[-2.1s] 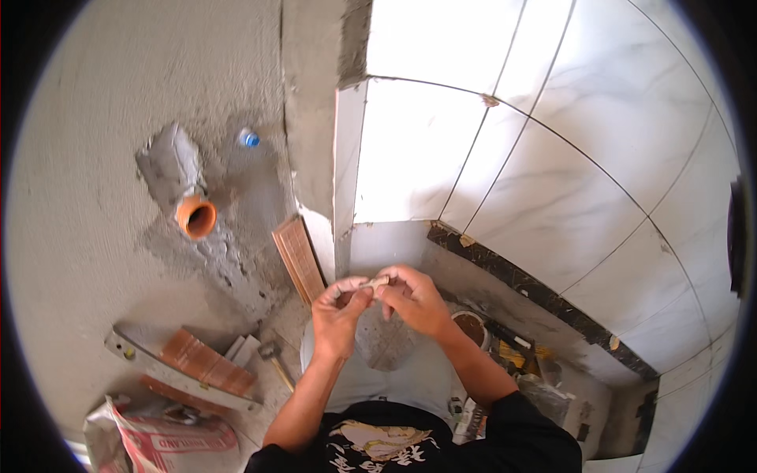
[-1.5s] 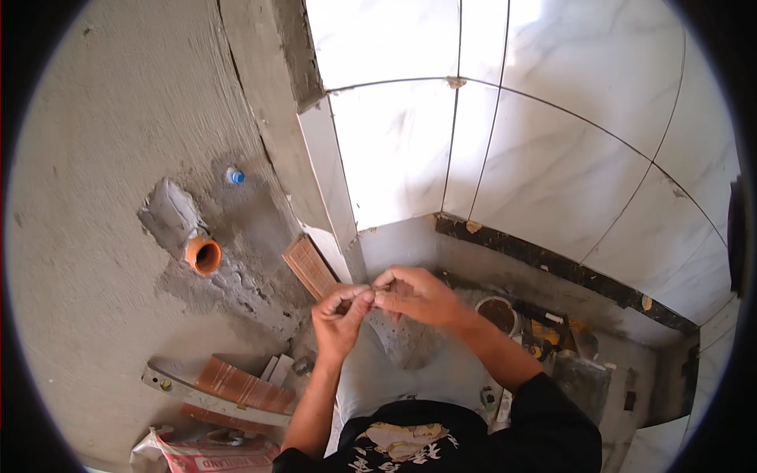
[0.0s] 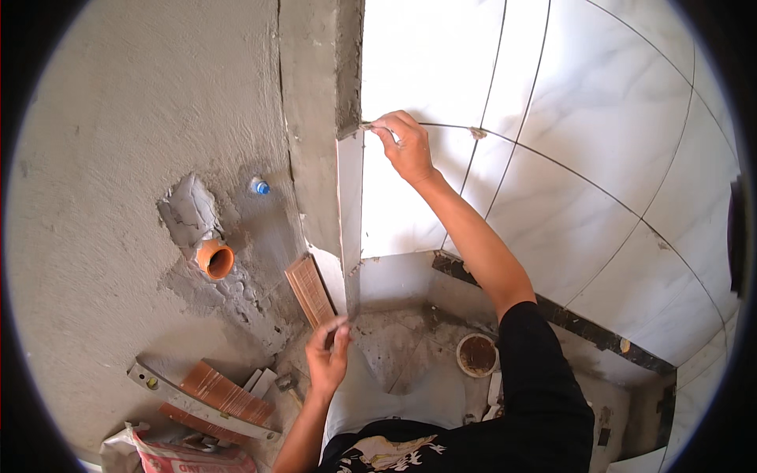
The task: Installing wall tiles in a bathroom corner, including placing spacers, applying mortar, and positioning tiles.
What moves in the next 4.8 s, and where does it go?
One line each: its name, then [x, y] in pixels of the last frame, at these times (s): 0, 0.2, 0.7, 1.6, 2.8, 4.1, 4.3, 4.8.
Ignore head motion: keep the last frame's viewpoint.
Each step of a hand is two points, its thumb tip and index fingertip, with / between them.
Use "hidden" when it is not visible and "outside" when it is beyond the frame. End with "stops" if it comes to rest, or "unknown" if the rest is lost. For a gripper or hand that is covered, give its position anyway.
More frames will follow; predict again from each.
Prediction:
left hand: [345, 329]/[345, 319] [326, 362]/[326, 355] [324, 309]/[326, 298] [351, 118]/[345, 116] [349, 124]/[348, 125] [377, 321]/[371, 328] [385, 402]/[379, 402] [384, 401]/[378, 397]
right hand: [378, 128]/[377, 124] [375, 126]/[375, 123] [372, 127]/[369, 122] [368, 125]/[368, 121] [371, 131]/[371, 131] [390, 141]/[389, 133] [375, 129]/[372, 121] [375, 130]/[368, 125]

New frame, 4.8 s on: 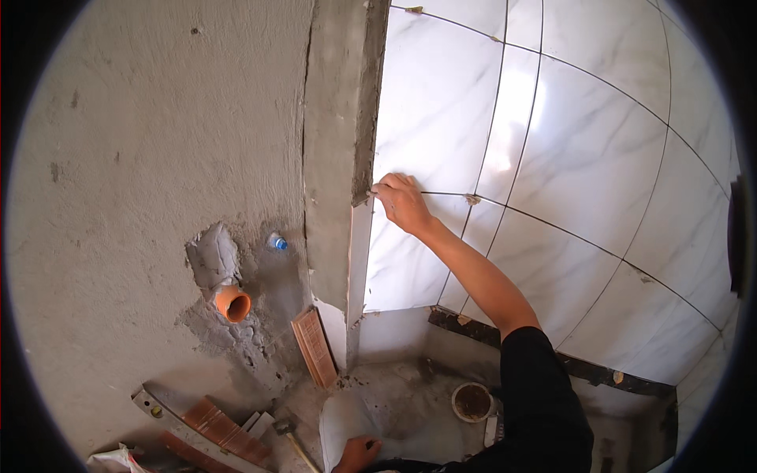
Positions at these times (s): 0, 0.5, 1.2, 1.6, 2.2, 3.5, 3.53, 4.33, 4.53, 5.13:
folded tan cardboard strip: hidden hidden [375, 344] [401, 336] [400, 342] [411, 292] [410, 287] [411, 286] [409, 286] [400, 295]
left hand: [382, 445]/[376, 441] [378, 441]/[374, 440] [378, 349]/[365, 328] [390, 341]/[387, 330] [393, 355]/[395, 344] [406, 302]/[407, 289] [405, 298]/[407, 285] [401, 293]/[401, 290] [400, 289]/[396, 288] [388, 290]/[392, 274]
right hand: [382, 198]/[376, 193] [382, 196]/[377, 191] [384, 350]/[387, 343] [413, 326]/[405, 324] [410, 335]/[403, 333] [419, 300]/[418, 293] [419, 294]/[418, 288] [427, 283]/[417, 276] [424, 283]/[415, 277] [411, 296]/[409, 285]

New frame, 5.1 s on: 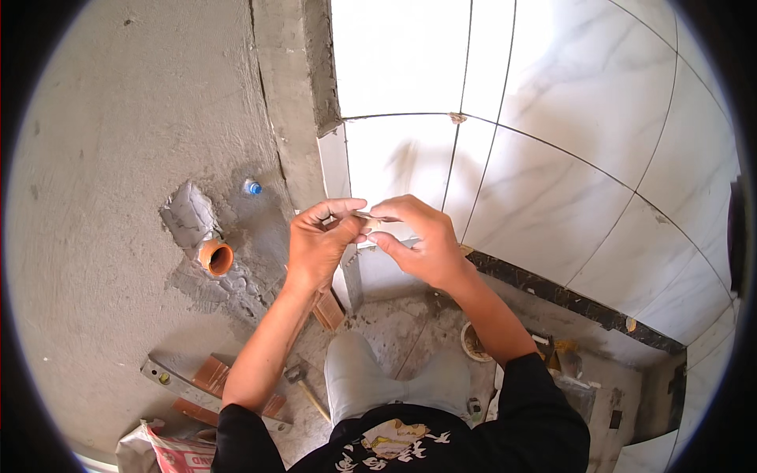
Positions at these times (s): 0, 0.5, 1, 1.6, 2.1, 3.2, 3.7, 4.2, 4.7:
folded tan cardboard strip: [370, 225] [372, 221] [386, 214] [346, 112] [341, 120] [350, 119] [344, 115] stops
left hand: [359, 221]/[362, 203] [377, 233]/[375, 216] [383, 216]/[382, 203] [341, 113]/[340, 107] [334, 119]/[331, 114] [340, 119]/[335, 118] [336, 112]/[331, 108] [324, 120]/[323, 119] [330, 118]/[327, 117]
right hand: [382, 225]/[377, 212] [386, 226]/[383, 215] [397, 217]/[398, 204] [375, 329]/[376, 330] [385, 360]/[386, 364] [383, 365]/[382, 369] [388, 349]/[389, 357] [361, 128]/[358, 122] [356, 121]/[351, 120]

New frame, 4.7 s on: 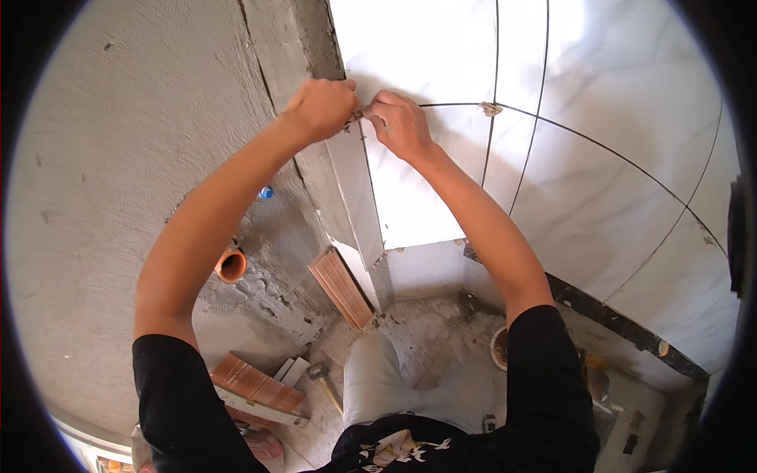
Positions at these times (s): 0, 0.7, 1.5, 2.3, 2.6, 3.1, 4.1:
left hand: [345, 113]/[342, 113] [345, 111]/[345, 107] [289, 458]/[284, 456] [212, 414]/[210, 421] [218, 417]/[213, 421] [221, 423]/[215, 426] [219, 425]/[209, 427]
right hand: [375, 116]/[369, 115] [375, 116]/[369, 111] [467, 368]/[467, 362] [478, 279]/[481, 281] [493, 115]/[497, 102] [493, 105]/[493, 106] [493, 107]/[494, 107]

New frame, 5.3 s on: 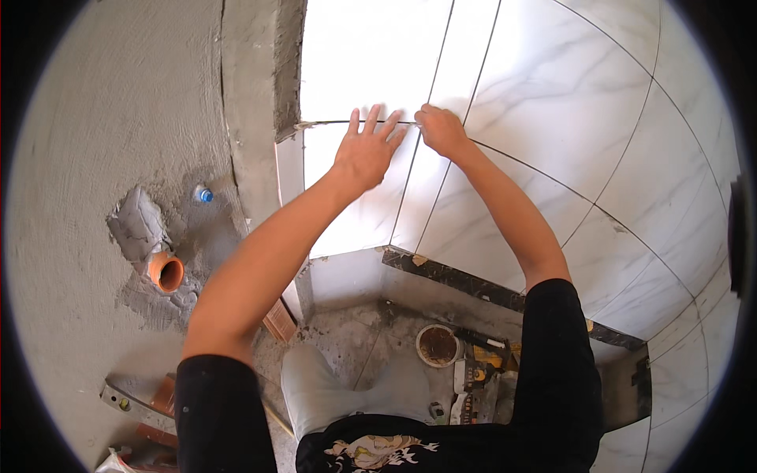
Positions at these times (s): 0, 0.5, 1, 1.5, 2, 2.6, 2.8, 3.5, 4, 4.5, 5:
crumpled brown cardboard spacer: [419, 123] [423, 126] [425, 128] [424, 127] [428, 117] [454, 297] [454, 311] [422, 332] [420, 341] [409, 343] [411, 338]
right hand: [422, 123]/[421, 123] [427, 127]/[426, 128] [429, 128]/[429, 128] [428, 129]/[429, 127] [428, 123]/[433, 120] [446, 294]/[441, 290] [446, 310]/[443, 307] [417, 331]/[413, 330] [414, 341]/[410, 340] [404, 344]/[401, 342] [403, 337]/[400, 338]

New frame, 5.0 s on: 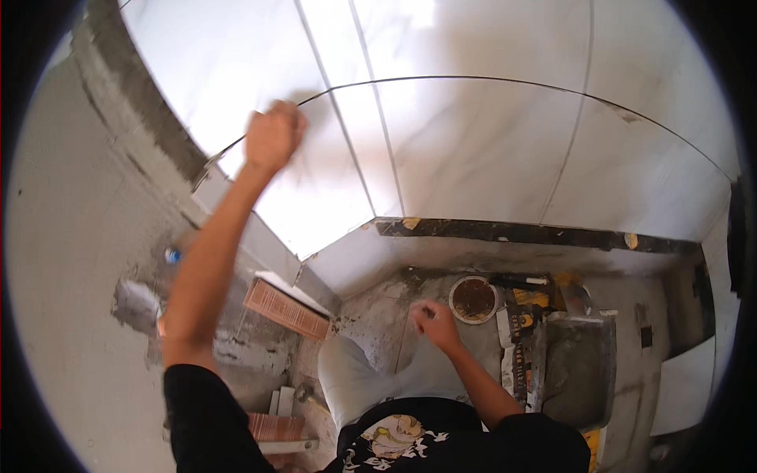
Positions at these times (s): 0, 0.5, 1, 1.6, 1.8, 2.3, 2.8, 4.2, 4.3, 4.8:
crumpled brown cardboard spacer: [423, 311] [334, 302] [287, 316] [259, 309] [260, 317] [271, 325] [271, 345] [271, 330] [272, 331] [277, 327]
left hand: [302, 123]/[297, 119] [330, 307]/[331, 299] [286, 321]/[284, 317] [260, 324]/[261, 307] [264, 327]/[257, 309] [279, 336]/[262, 321] [277, 348]/[264, 338] [274, 333]/[271, 330] [274, 331]/[270, 328] [280, 332]/[270, 323]
right hand: [411, 314]/[410, 314] [341, 301]/[339, 298] [288, 319]/[290, 315] [254, 303]/[251, 297] [259, 314]/[257, 305] [285, 327]/[283, 321] [274, 346]/[277, 341] [277, 331]/[278, 324] [276, 326]/[274, 317] [284, 332]/[281, 324]

